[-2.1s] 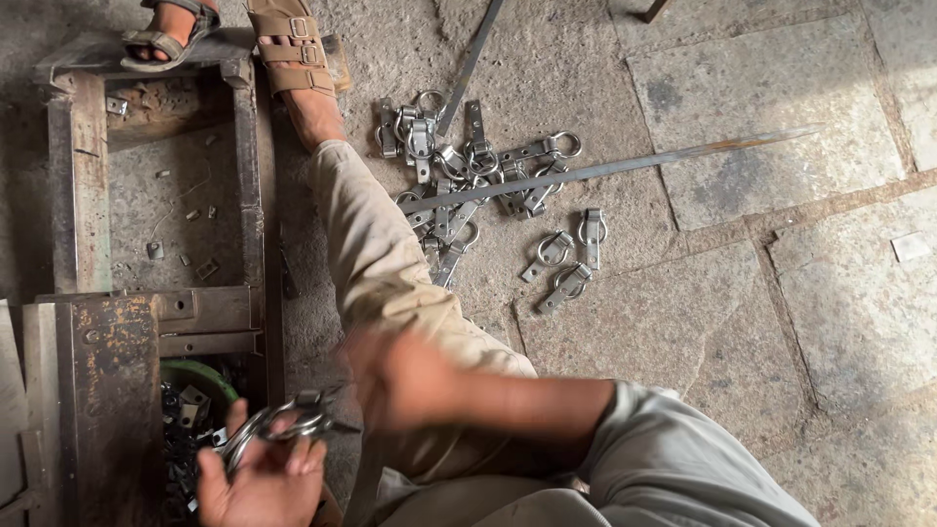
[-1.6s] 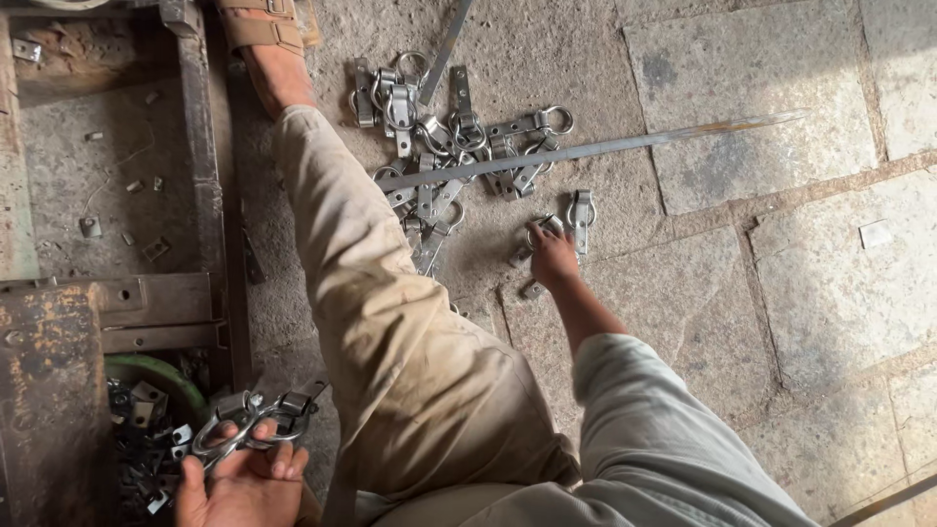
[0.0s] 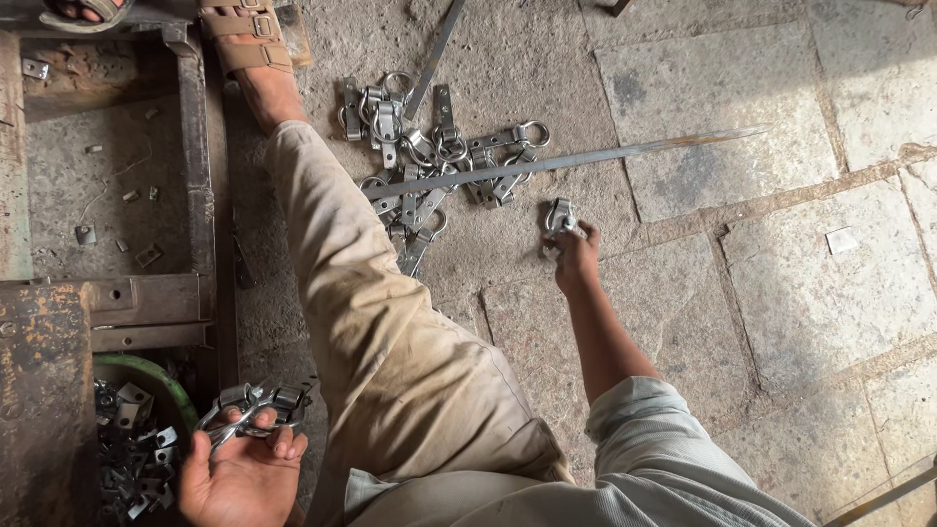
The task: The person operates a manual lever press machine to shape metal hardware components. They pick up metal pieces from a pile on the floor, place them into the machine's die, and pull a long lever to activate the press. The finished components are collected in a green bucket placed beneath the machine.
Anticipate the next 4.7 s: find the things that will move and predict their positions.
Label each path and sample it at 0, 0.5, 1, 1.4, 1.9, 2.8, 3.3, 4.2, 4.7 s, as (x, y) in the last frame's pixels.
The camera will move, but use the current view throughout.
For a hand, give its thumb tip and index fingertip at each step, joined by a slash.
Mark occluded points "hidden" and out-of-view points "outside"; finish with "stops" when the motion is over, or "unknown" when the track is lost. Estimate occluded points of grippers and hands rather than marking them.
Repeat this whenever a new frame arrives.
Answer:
bunch of metal ring hasps: (255, 408) (261, 411) (241, 429) (201, 458) (210, 461) (228, 444) (228, 466) (282, 512) outside
metal ring hasp: (558, 234) (432, 271) (314, 329) hidden hidden hidden hidden hidden hidden
metal ring hasp: (571, 230) (436, 285) (340, 352) hidden hidden hidden hidden hidden hidden
metal ring hasp with long strap: hidden hidden hidden hidden hidden (508, 219) (425, 218) (347, 454) outside
left hand: (195, 439)/(236, 423) (202, 440)/(245, 421) (178, 471)/(217, 430) outside/(180, 487) (132, 522)/(172, 488) (168, 487)/(201, 462) (173, 509)/(207, 480) outside/(259, 521) outside
right hand: (560, 235)/(578, 220) (426, 267)/(441, 246) (333, 345)/(281, 284) (272, 502)/(249, 482) (437, 292)/(444, 269) (507, 224)/(529, 215) (455, 261)/(441, 237) (360, 463)/(339, 449) outside

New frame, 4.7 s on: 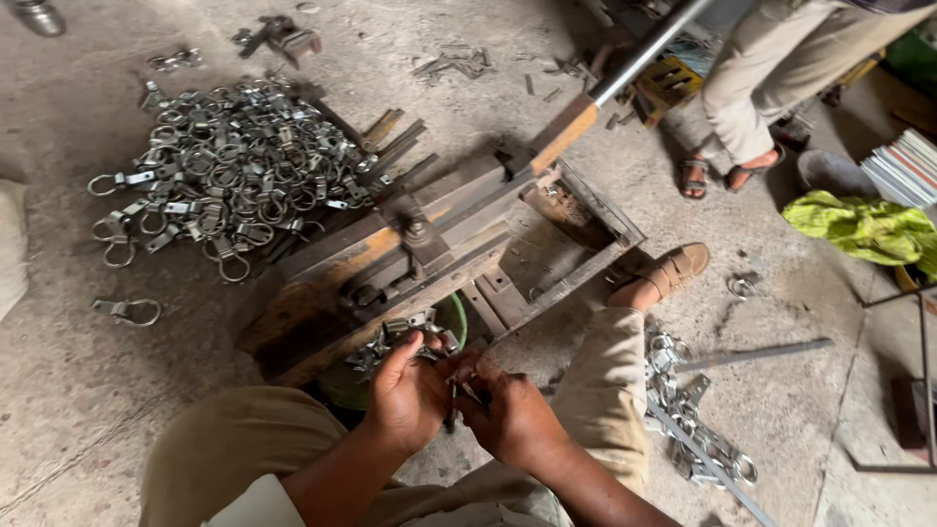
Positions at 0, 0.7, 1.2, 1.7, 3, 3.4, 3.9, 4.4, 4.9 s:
bunch of metal ring hasps: (427, 351) (307, 350) (303, 354) (291, 364) (221, 385) (237, 387) (238, 387) (244, 386) (258, 384)
metal ring hasp with long strap: (468, 389) (512, 220) (483, 387) (566, 264) (456, 253) (453, 256) (448, 259) (433, 294) (427, 298)
left hand: (413, 334)/(432, 346) (311, 326)/(346, 333) (287, 326)/(328, 332) (280, 331)/(317, 339) (190, 354)/(225, 361) (220, 353)/(249, 362) (224, 351)/(253, 361) (229, 350)/(260, 361) (245, 347)/(271, 358)
right hand: (466, 399)/(466, 379) (554, 219)/(536, 212) (483, 384)/(477, 367) (546, 278)/(543, 267) (455, 266)/(456, 249) (455, 270)/(459, 245) (447, 269)/(456, 244) (424, 297)/(431, 266) (422, 307)/(427, 280)

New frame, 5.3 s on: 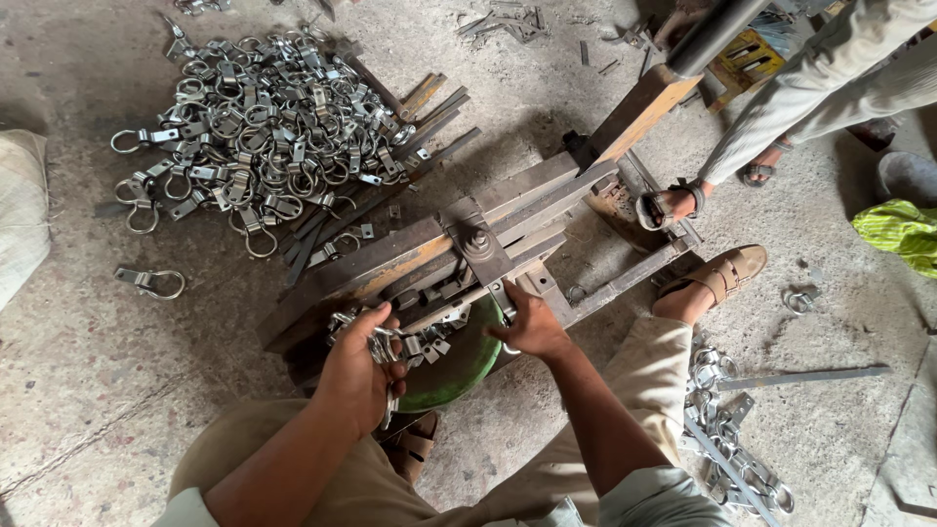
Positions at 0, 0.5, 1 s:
metal ring hasp with long strap: (505, 307) (522, 302) (519, 270)
right hand: (483, 329)/(509, 282) (507, 321)/(530, 290) (508, 294)/(523, 275)

